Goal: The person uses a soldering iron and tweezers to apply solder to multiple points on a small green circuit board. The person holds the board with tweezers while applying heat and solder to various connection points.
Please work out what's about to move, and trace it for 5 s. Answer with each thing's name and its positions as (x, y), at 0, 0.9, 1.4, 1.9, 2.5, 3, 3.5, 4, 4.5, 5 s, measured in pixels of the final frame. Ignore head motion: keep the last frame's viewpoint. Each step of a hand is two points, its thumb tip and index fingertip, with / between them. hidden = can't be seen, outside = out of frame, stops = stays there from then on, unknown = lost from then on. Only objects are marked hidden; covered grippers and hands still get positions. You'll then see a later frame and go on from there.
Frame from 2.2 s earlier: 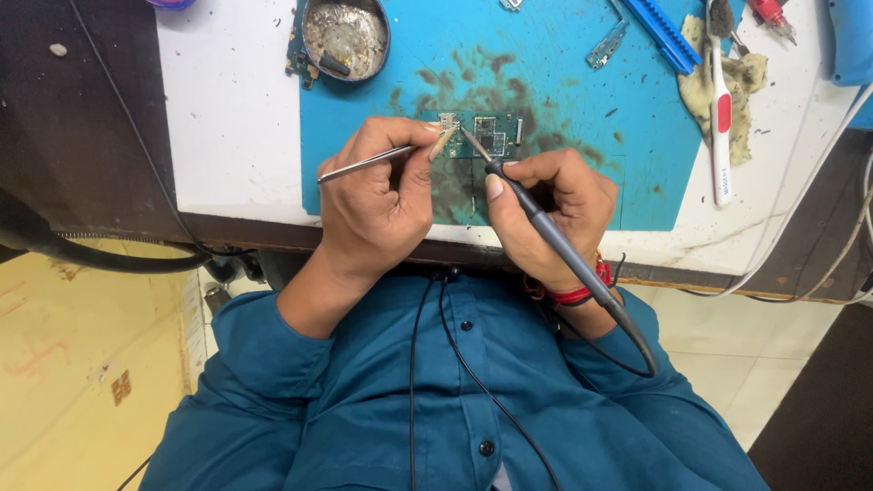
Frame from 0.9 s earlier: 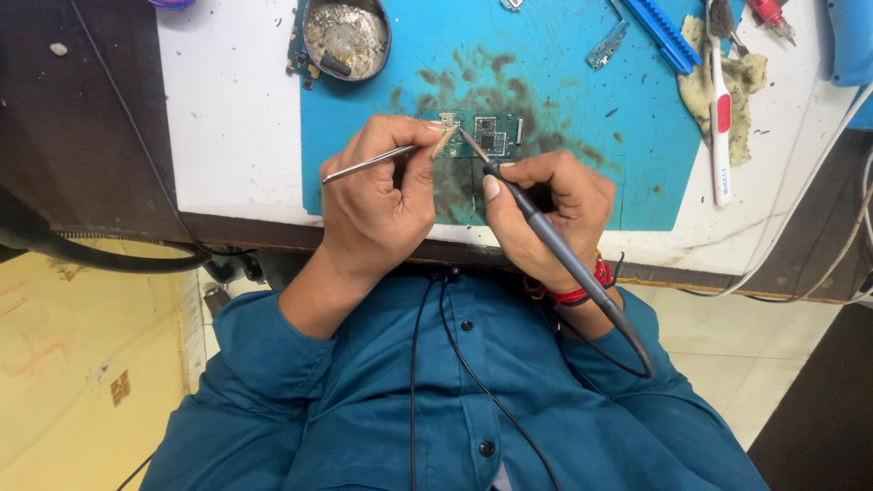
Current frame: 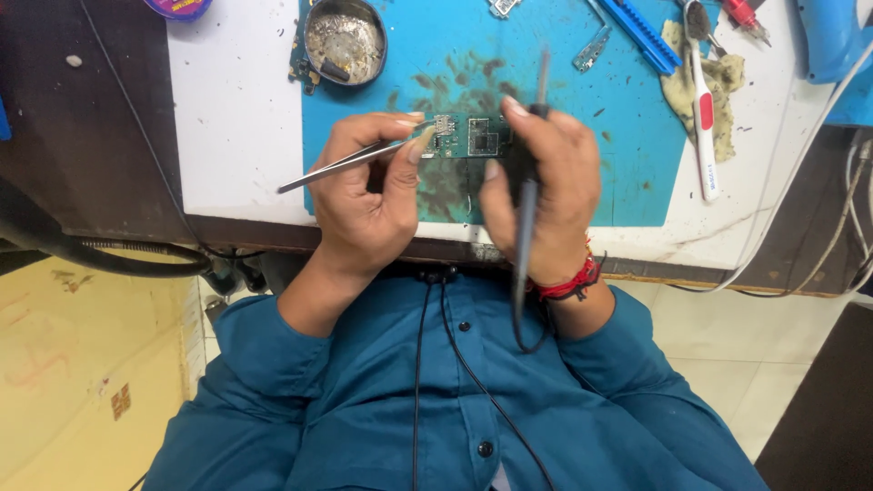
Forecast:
grey soldering iron: (529, 191) (503, 182) (496, 188) (492, 183) (548, 211) (545, 238) (541, 244) stops
metal tweezers: (357, 160) (322, 164) (341, 164) (346, 164) (381, 156) stops
small green circuit board: (464, 136) (458, 125) (437, 136) stops
left hand: (417, 140)/(403, 129) (373, 145)/(342, 133) (400, 144)/(377, 134) (404, 148)/(383, 136) (430, 140)/(422, 136) stops
right hand: (497, 161)/(513, 105) (480, 152)/(492, 93) (463, 159)/(476, 113) (471, 158)/(475, 111) (507, 158)/(522, 129) (497, 188)/(512, 175) (489, 192)/(508, 186) stops

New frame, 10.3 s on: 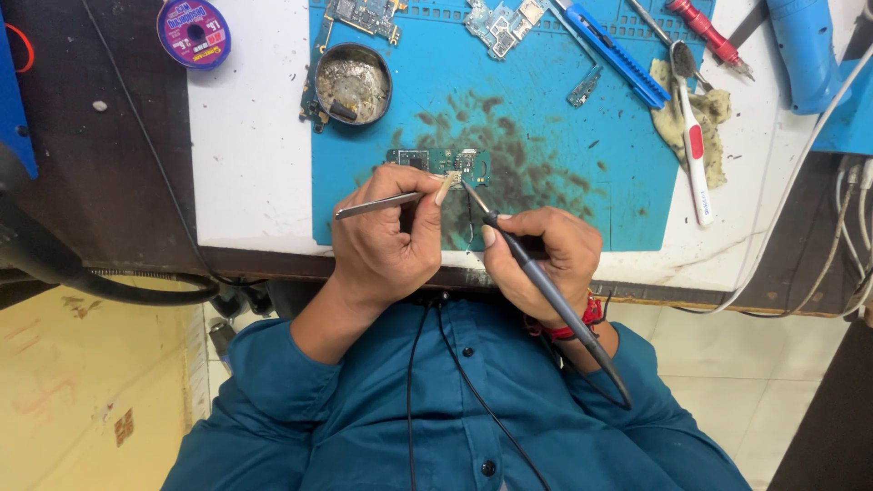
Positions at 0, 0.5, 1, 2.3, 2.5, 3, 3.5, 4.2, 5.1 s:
grey soldering iron: (540, 278) (541, 279) (553, 282) (552, 283) (570, 267) (511, 216) (574, 257) (553, 265) (554, 264)
metal tweezers: (396, 200) (394, 203) (401, 202) (401, 203) (399, 203) (373, 204) (395, 200) stops
small green circuit board: (439, 166) (439, 169) (440, 168) (439, 168) (438, 169) (441, 156) (444, 139) stops
left hand: (438, 187)/(432, 184) (437, 188)/(431, 185) (444, 187)/(436, 183) (444, 189)/(435, 187) (444, 189)/(434, 187) (427, 187)/(410, 178) (441, 186)/(428, 178) stops
right hand: (489, 229)/(507, 223) (491, 231)/(506, 226) (504, 228)/(519, 229) (502, 227)/(518, 226) (528, 223)/(535, 203) (473, 190)/(490, 149) (528, 208)/(535, 185) (501, 221)/(518, 214) (502, 221)/(521, 214)

